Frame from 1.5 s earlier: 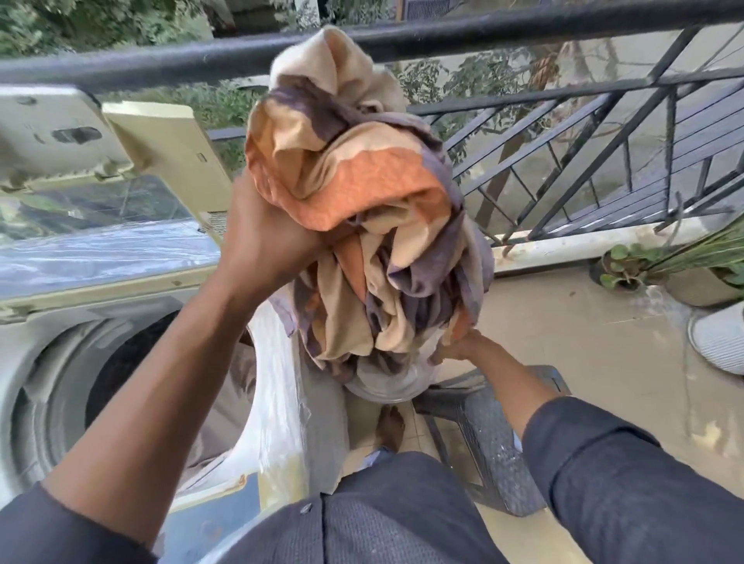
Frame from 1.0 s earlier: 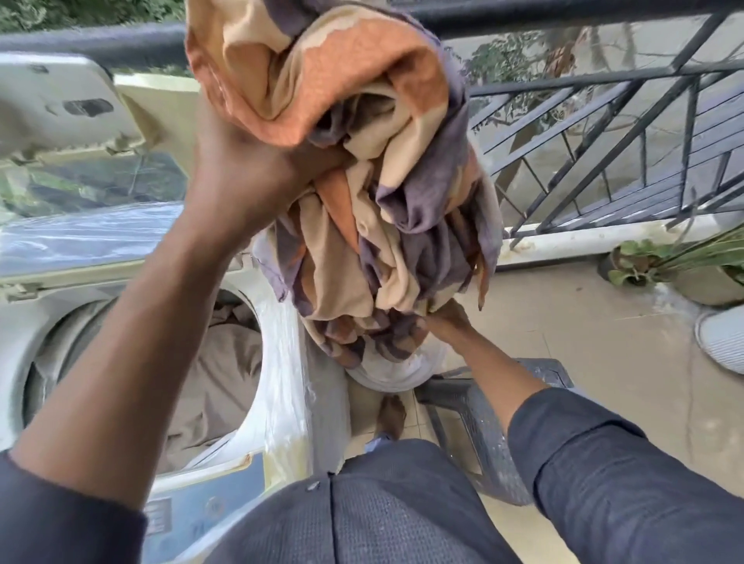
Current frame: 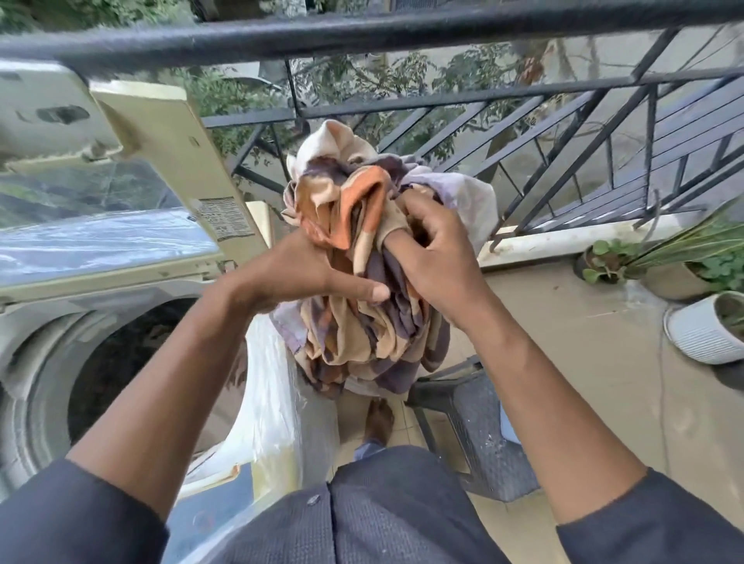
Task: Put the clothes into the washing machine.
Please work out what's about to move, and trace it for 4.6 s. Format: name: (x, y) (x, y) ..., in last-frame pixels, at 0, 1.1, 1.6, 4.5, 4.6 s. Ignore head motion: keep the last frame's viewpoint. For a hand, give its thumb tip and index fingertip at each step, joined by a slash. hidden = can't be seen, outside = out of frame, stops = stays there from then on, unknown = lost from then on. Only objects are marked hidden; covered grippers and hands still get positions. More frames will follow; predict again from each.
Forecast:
orange, purple and beige patterned sheet: (372, 262) (366, 172) (376, 170) (392, 204) (394, 208)
left hand: (378, 298)/(377, 262) (353, 169)/(294, 136) (359, 132)/(309, 118) (352, 185)/(313, 168) (347, 198)/(315, 182)
right hand: (384, 223)/(386, 233) (382, 337)/(425, 301) (390, 317)/(404, 321) unknown

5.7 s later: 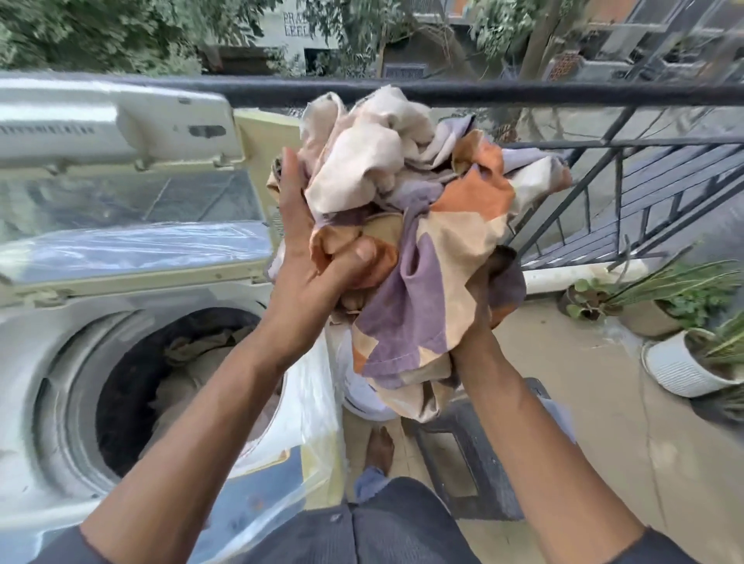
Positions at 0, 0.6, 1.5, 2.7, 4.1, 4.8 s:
orange, purple and beige patterned sheet: hidden (212, 320) (208, 388) (208, 399) (168, 404) (168, 404)
white cloth: hidden hidden hidden hidden (402, 329) (382, 356)

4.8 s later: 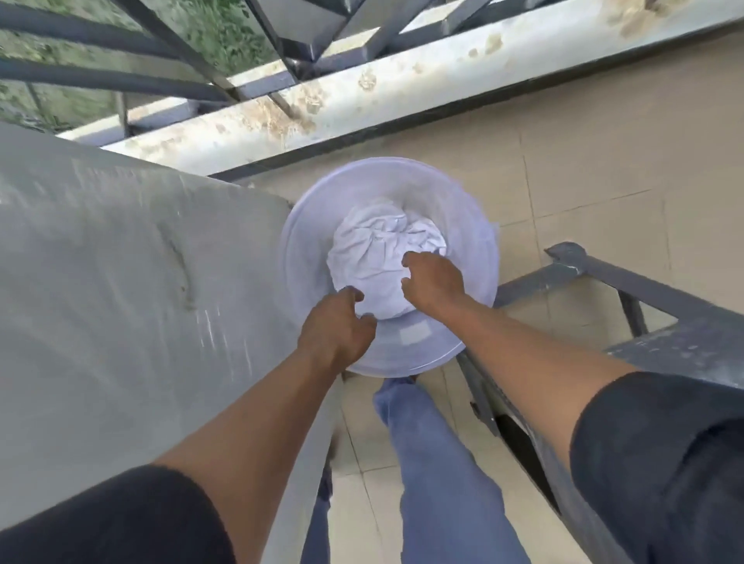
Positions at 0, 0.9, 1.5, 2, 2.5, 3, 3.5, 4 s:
white cloth: (381, 254) (380, 247) (413, 370) hidden hidden hidden hidden hidden
left hand: (366, 313)/(355, 293) (374, 321)/(362, 297) (158, 439)/(219, 340) unknown
right hand: (410, 277)/(409, 266) (403, 288)/(404, 295) unknown

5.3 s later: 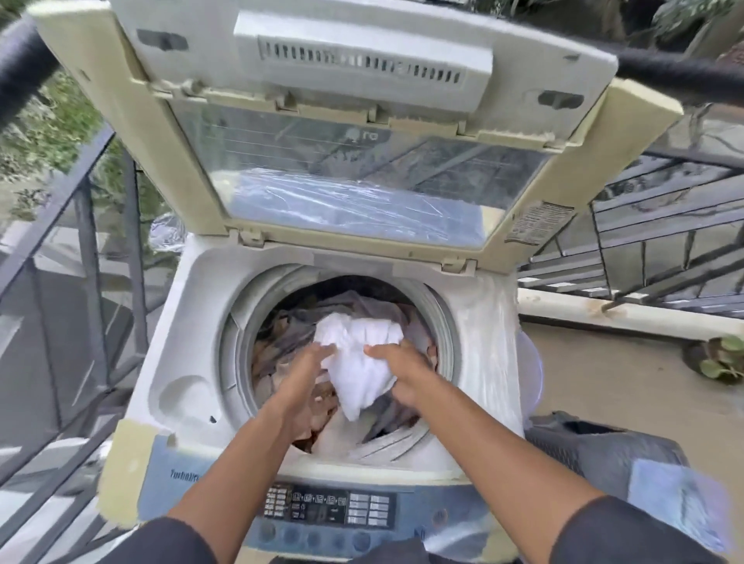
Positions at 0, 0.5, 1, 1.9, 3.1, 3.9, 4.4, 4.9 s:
white cloth: (357, 355) (356, 304) stops
white cloth: (474, 380) (474, 380) (474, 380) (474, 380) (482, 364) (611, 312) (639, 309) (688, 299)
left hand: (333, 347)/(342, 356) (340, 342)/(333, 329) (389, 341)/(397, 331) (579, 369)/(579, 361) (494, 392)/(477, 375) (582, 331)/(569, 330) (625, 273)/(638, 285) outside/(723, 222)
right hand: (364, 348)/(374, 340) (368, 325)/(376, 314) (429, 335)/(422, 326) (591, 368)/(589, 364) (495, 391)/(497, 393) (681, 280)/(678, 284) (698, 302)/(716, 251) outside/(742, 286)

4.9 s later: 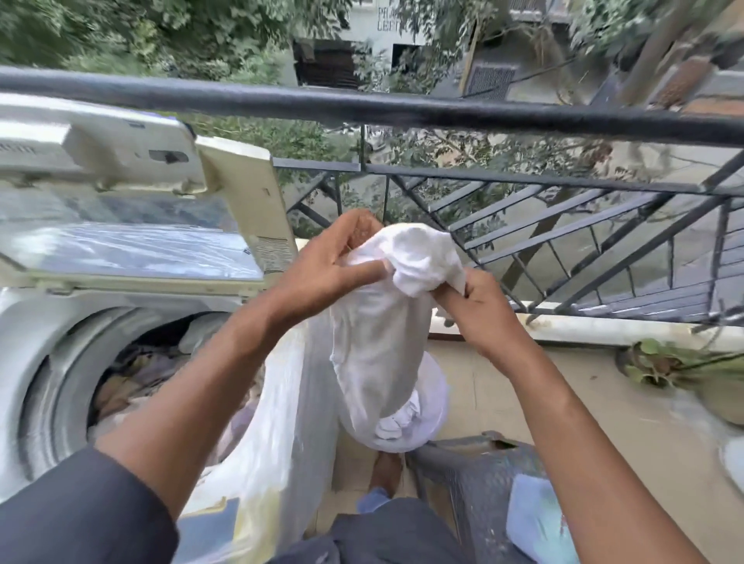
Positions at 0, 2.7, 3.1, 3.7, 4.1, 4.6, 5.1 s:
white cloth: (389, 314) (96, 380) (134, 421) (162, 436) stops
left hand: (391, 265)/(383, 243) (62, 380)/(65, 374) (106, 423)/(134, 370) (159, 445)/(157, 452) (154, 429)/(175, 413) (267, 383)/(287, 376) (399, 397)/(403, 395)
right hand: (426, 281)/(430, 298) (83, 388)/(129, 312) (127, 441)/(132, 407) (170, 452)/(182, 454) (184, 396)/(186, 391) (337, 372)/(329, 370) (422, 399)/(416, 402)

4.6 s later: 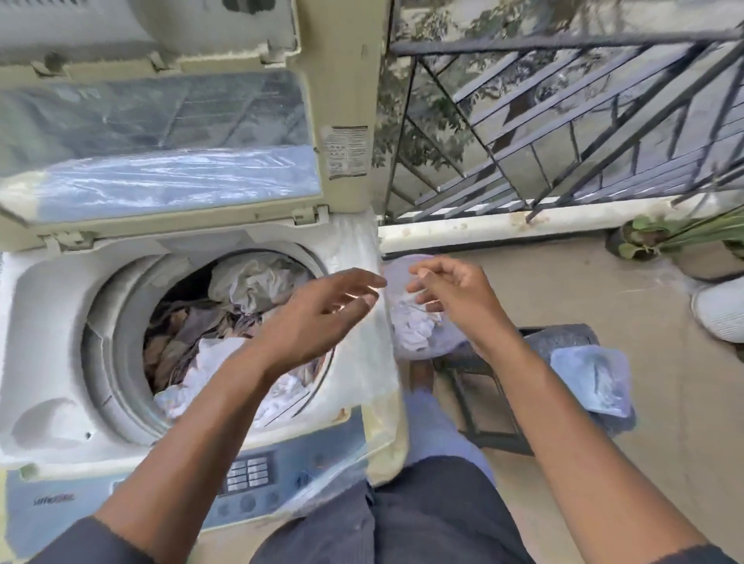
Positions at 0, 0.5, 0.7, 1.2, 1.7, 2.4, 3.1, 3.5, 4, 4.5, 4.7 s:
white cloth: (415, 323) (415, 323) (415, 323) (413, 312) (412, 312) (438, 285) (498, 214) (518, 150) (482, 166) (423, 167) (376, 190)
left hand: (373, 293)/(388, 283) (458, 298)/(459, 297) (448, 319)/(445, 317) (423, 324)/(423, 322) (418, 316)/(416, 317) (457, 299)/(448, 278) (496, 157)/(507, 168) outside/(636, 10) (434, 116)/(442, 122) (420, 182)/(439, 183) (360, 236)/(360, 204)
right hand: (428, 274)/(416, 275) (472, 299)/(466, 303) (462, 311)/(456, 315) (428, 336)/(426, 337) (424, 335)/(424, 335) (464, 261)/(465, 252) (636, 156)/(631, 130) (506, 249)/(539, 189) (563, 151)/(534, 174) (516, 152)/(465, 155) (456, 213)/(451, 211)

